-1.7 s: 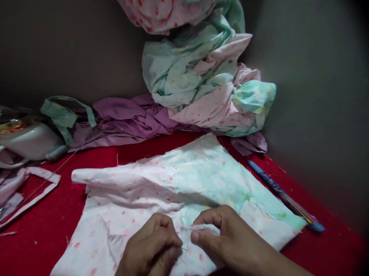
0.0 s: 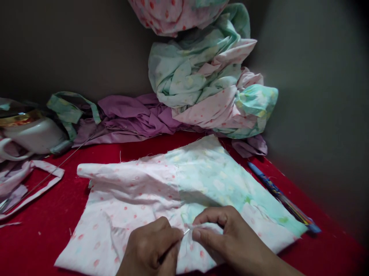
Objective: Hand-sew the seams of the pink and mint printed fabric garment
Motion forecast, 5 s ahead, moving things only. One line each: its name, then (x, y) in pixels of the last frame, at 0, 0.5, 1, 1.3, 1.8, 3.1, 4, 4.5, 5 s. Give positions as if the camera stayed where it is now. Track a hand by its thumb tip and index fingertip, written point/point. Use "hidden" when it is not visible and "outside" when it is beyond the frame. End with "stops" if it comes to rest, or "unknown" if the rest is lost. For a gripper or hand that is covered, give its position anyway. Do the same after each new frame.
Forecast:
left hand: (176, 242)/(185, 258) (179, 238)/(186, 255) (183, 240)/(188, 252) (183, 240)/(187, 254) (185, 235)/(189, 248) (184, 241)/(188, 257) (185, 236)/(191, 251) unknown
right hand: (195, 231)/(191, 235) (196, 227)/(194, 233) (195, 225)/(193, 233) (195, 227)/(192, 231) (198, 228)/(197, 229) (197, 228)/(194, 231) (201, 231)/(198, 232) (202, 227)/(197, 230) (201, 230)/(195, 229)

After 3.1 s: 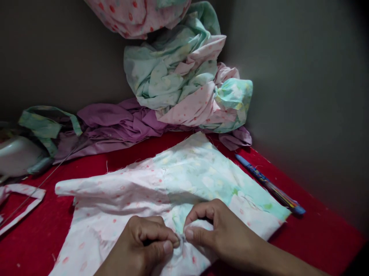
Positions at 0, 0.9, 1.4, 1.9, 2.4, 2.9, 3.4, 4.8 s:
left hand: (174, 247)/(179, 262) (175, 241)/(182, 255) unknown
right hand: (186, 231)/(184, 234) (191, 233)/(189, 235) (192, 228)/(188, 232) (190, 232)/(186, 232) (188, 233)/(184, 235) (189, 232)/(185, 234) (184, 236)/(180, 246) (204, 218)/(209, 230)

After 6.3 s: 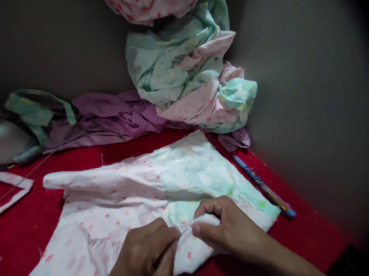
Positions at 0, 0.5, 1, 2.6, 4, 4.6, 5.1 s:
sewing needle with thread: (185, 231) (186, 230) (185, 229) (186, 225) (186, 223) hidden hidden
left hand: (172, 246)/(185, 245) (174, 242)/(188, 241) (175, 237)/(187, 250) (180, 228)/(187, 246) (182, 231)/(185, 246) unknown

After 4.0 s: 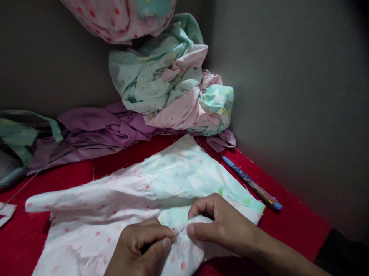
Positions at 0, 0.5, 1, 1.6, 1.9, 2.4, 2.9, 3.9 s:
sewing needle with thread: (178, 231) hidden hidden (178, 236) (178, 237) (179, 230) (177, 225) (173, 215)
right hand: (190, 232)/(190, 229) (191, 231)/(185, 232) (190, 231)/(187, 233) (188, 232)/(187, 233) (186, 235)/(185, 236) (186, 234)/(182, 233) (180, 239)/(189, 242) (187, 234)/(191, 235)

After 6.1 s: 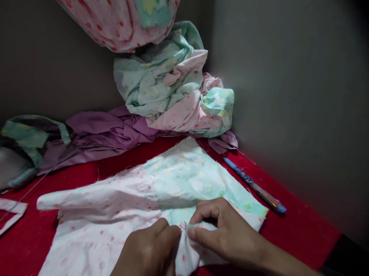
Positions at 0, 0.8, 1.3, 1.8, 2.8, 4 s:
left hand: (171, 242)/(180, 254) (174, 234)/(185, 253) (175, 235)/(183, 246) (177, 237)/(184, 249) (178, 232)/(191, 243) (175, 222)/(180, 226)

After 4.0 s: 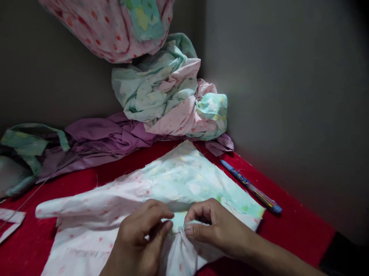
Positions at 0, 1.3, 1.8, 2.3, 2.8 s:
pink and mint printed fabric garment piece: (155, 208) (156, 214) (155, 217) (154, 218) (155, 209)
sewing needle with thread: (180, 231) (166, 205) hidden hidden hidden
left hand: (174, 225)/(178, 229) (163, 205)/(162, 219) (171, 206)/(170, 224) (161, 197)/(157, 212) (150, 194)/(151, 206)
right hand: (188, 235)/(186, 235) (184, 233)/(181, 237) (174, 248)/(170, 268) (174, 247)/(174, 260) (181, 222)/(183, 229)

